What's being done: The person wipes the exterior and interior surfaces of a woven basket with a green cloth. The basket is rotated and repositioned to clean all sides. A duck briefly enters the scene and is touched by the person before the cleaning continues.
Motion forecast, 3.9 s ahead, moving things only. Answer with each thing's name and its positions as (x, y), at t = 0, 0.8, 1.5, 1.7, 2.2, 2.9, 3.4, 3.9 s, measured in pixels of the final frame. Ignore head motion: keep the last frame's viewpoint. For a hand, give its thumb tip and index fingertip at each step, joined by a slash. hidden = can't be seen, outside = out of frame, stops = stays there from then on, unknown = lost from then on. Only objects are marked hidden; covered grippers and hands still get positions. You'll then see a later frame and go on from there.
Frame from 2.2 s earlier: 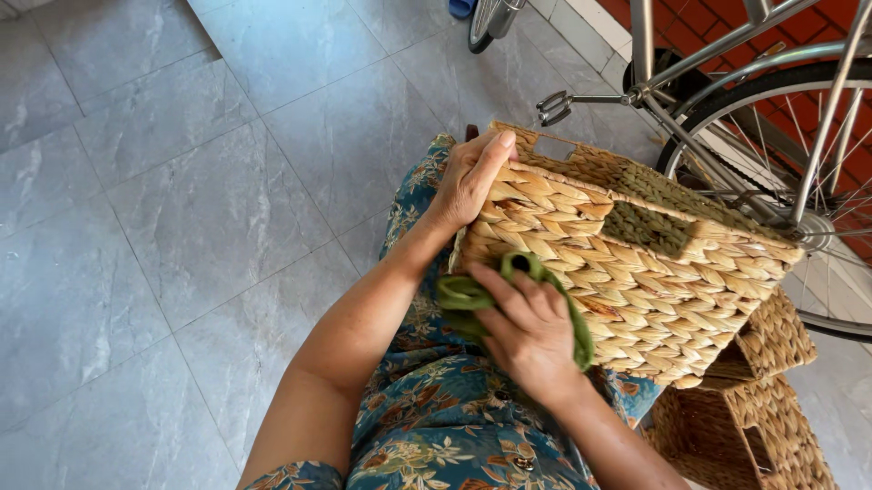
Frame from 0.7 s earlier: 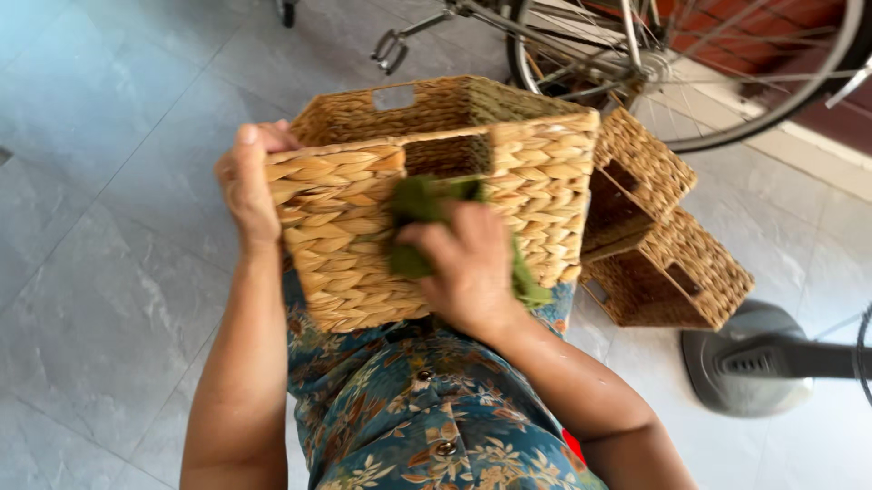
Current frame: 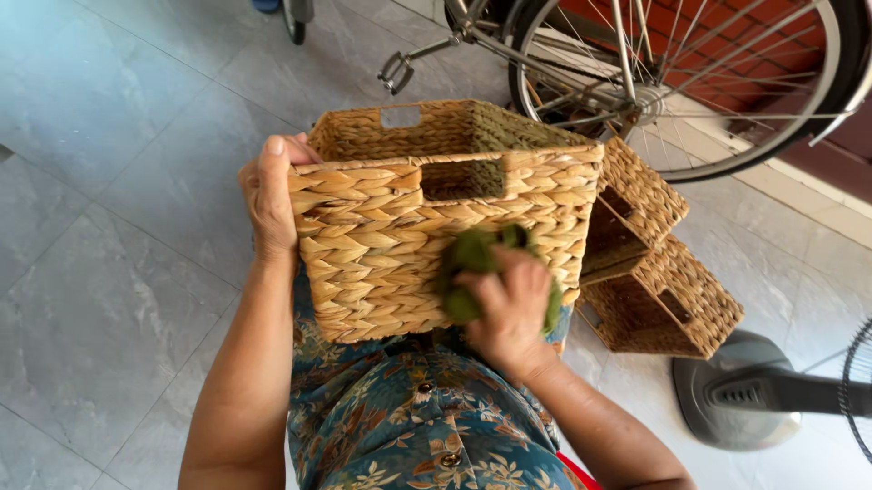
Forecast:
large woven basket: (443, 218) (456, 228) (432, 161) (422, 112) (437, 109) (443, 136) (428, 193) (414, 170)
green cloth: (484, 272) (593, 317) (586, 251) (580, 177) (565, 134) (604, 233) (563, 292) (553, 243)
left hand: (270, 142)/(310, 174) (280, 173)/(312, 157) (260, 151)/(331, 153) (241, 122)/(293, 114) (318, 207)/(335, 211) (246, 153)/(250, 155) (262, 118)/(259, 114) (262, 114)/(266, 97)
right hand: (466, 292)/(468, 272) (609, 299)/(619, 275) (621, 183)/(612, 163) (602, 120)/(602, 99) (582, 101)/(576, 68) (636, 194)/(634, 171) (578, 265)/(579, 244) (551, 217)/(549, 201)

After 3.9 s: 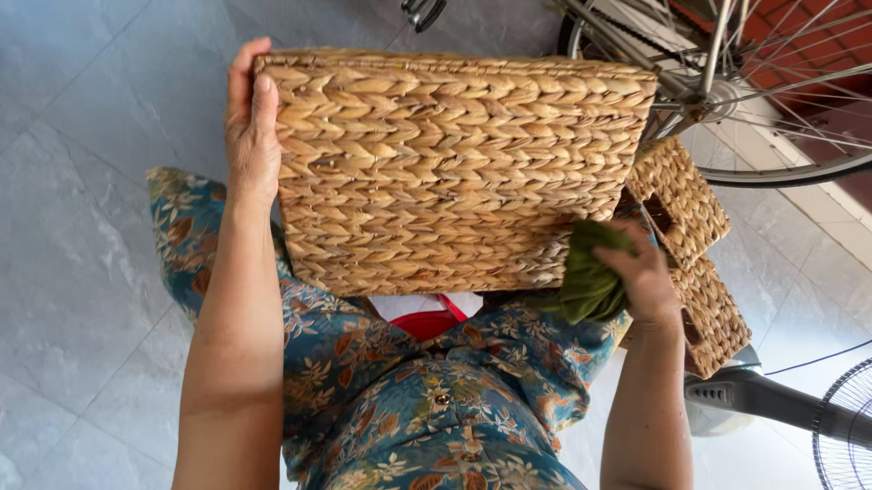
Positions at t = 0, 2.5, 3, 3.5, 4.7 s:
large woven basket: (450, 170) hidden hidden (456, 175) (437, 141)
green cloth: (594, 272) (358, 255) (561, 260) (424, 231) (509, 169)
right hand: (599, 244)/(598, 221) (369, 299)/(361, 291) (548, 287)/(547, 265) (409, 272)/(412, 252) (517, 184)/(518, 170)

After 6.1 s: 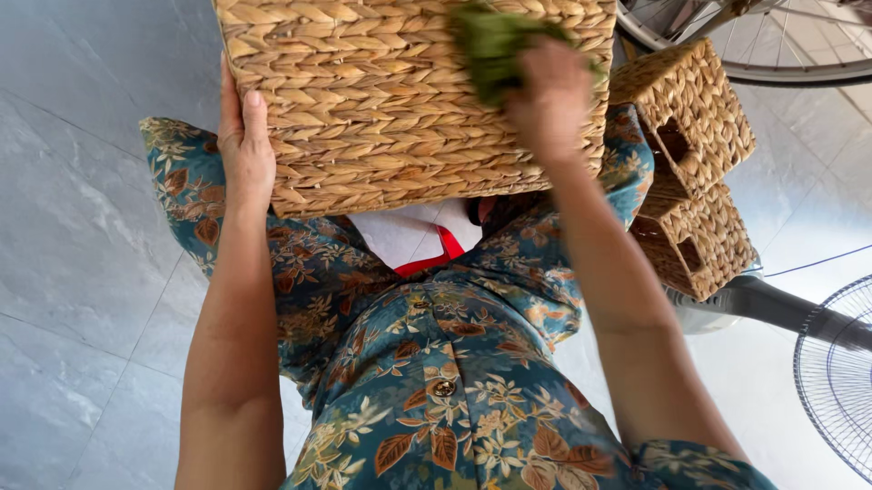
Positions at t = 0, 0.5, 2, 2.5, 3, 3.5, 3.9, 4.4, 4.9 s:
large woven basket: (420, 93) (421, 100) (435, 82) (437, 89) (437, 85) (423, 78) (416, 66) stops
green cloth: (504, 52) (398, 143) (455, 142) (427, 130) (345, 149) (414, 110) (412, 66) (454, 27) outside
left hand: (256, 99)/(227, 59) (256, 96)/(233, 53) (238, 93)/(222, 51) (235, 94)/(228, 49) (239, 93)/(231, 54) (243, 99)/(228, 64) (244, 94)/(229, 62) (255, 92)/(237, 60) (266, 91)/(241, 61)
right hand: (521, 91)/(521, 70) (400, 203)/(386, 175) (434, 186)/(411, 160) (438, 184)/(423, 157) (341, 205)/(318, 173) (381, 154)/(364, 110) (437, 100)/(427, 74) (420, 67)/(416, 22) (542, 4)/outside

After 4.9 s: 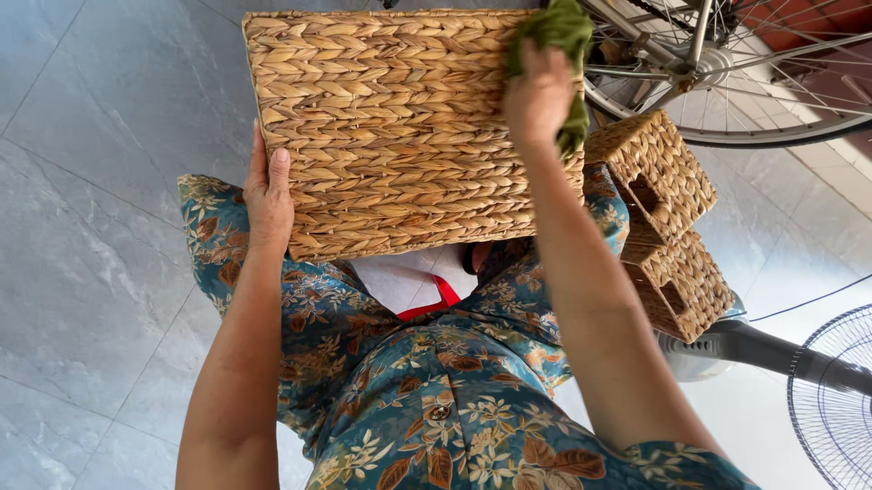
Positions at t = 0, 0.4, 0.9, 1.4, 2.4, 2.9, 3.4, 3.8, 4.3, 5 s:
large woven basket: (420, 132) (421, 131) (430, 128) (421, 128) (431, 127) (428, 129) (398, 145) stops
green cloth: (556, 54) (526, 21) (359, 57) (436, 27) (350, 77) (485, 64) (375, 100) (374, 99) (381, 100) (392, 97)
left hand: (282, 151)/(259, 123) (283, 150)/(263, 121) (284, 151)/(258, 122) (279, 151)/(260, 122) (275, 150)/(257, 122) (279, 150)/(264, 122) (342, 276)/(358, 242) (335, 347)/(358, 315) (349, 384)/(361, 347) (539, 404)/(599, 422)
right hand: (528, 77)/(524, 35) (528, 70)/(518, 24) (329, 92)/(299, 45) (439, 57)/(423, 15) (316, 141)/(291, 96) (476, 119)/(470, 81) (345, 189)/(322, 143) (345, 178)/(321, 133) (344, 180)/(322, 135) (355, 174)/(334, 129)

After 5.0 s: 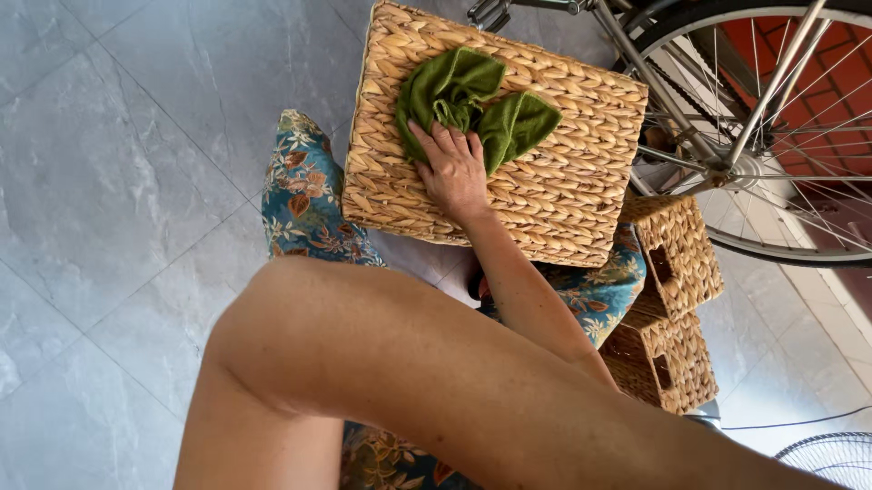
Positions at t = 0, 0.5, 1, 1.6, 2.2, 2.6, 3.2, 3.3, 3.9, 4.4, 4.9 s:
green cloth: (470, 106) (590, 113) (471, 92) (553, 133) (582, 163) (454, 158) (491, 144) (508, 149) (559, 81) (480, 172) (477, 150)
left hand: (607, 354)/(682, 352) (371, 121)/(320, 65) (366, 131)/(334, 88) (357, 128)/(331, 90) (356, 128)/(334, 92) (352, 129)/(327, 94) (474, 182)/(482, 172) (480, 162)/(481, 145) (432, 92)/(437, 64) (413, 204)/(420, 181) (430, 178)/(411, 159)
right hand: (416, 166)/(412, 121) (582, 157)/(585, 127) (438, 135)/(435, 96) (488, 163)/(503, 132) (589, 195)/(593, 166) (432, 200)/(428, 164) (494, 206)/(512, 141) (543, 177)/(549, 150) (664, 144)/(694, 121) (565, 217)/(565, 201) (528, 214)/(543, 179)

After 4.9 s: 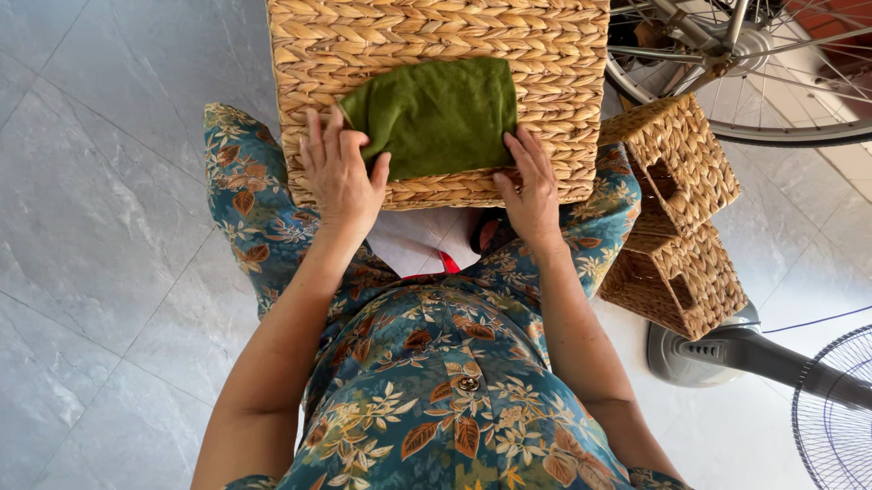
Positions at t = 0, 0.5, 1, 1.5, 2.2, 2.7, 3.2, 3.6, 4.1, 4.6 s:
green cloth: (431, 117) (487, 115) (502, 89) (439, 93) (531, 63) (358, 17) (502, 9) (361, 77) (499, 91) (431, 138)
left hand: (386, 157)/(359, 140) (464, 131)/(440, 80) (318, 123)/(267, 89) (300, 123)/(273, 86) (298, 124)/(267, 90) (296, 121)/(268, 87) (298, 120)/(271, 86) (292, 119)/(272, 85) stops
right hand: (499, 178)/(509, 137) (560, 143)/(573, 114) (487, 120)/(488, 86) (413, 123)/(414, 94) (514, 82)/(522, 56) (385, 72)/(350, 37) (499, 52)/(483, 18) (377, 135)/(349, 108) (496, 130)/(475, 103) (449, 175)/(415, 155)

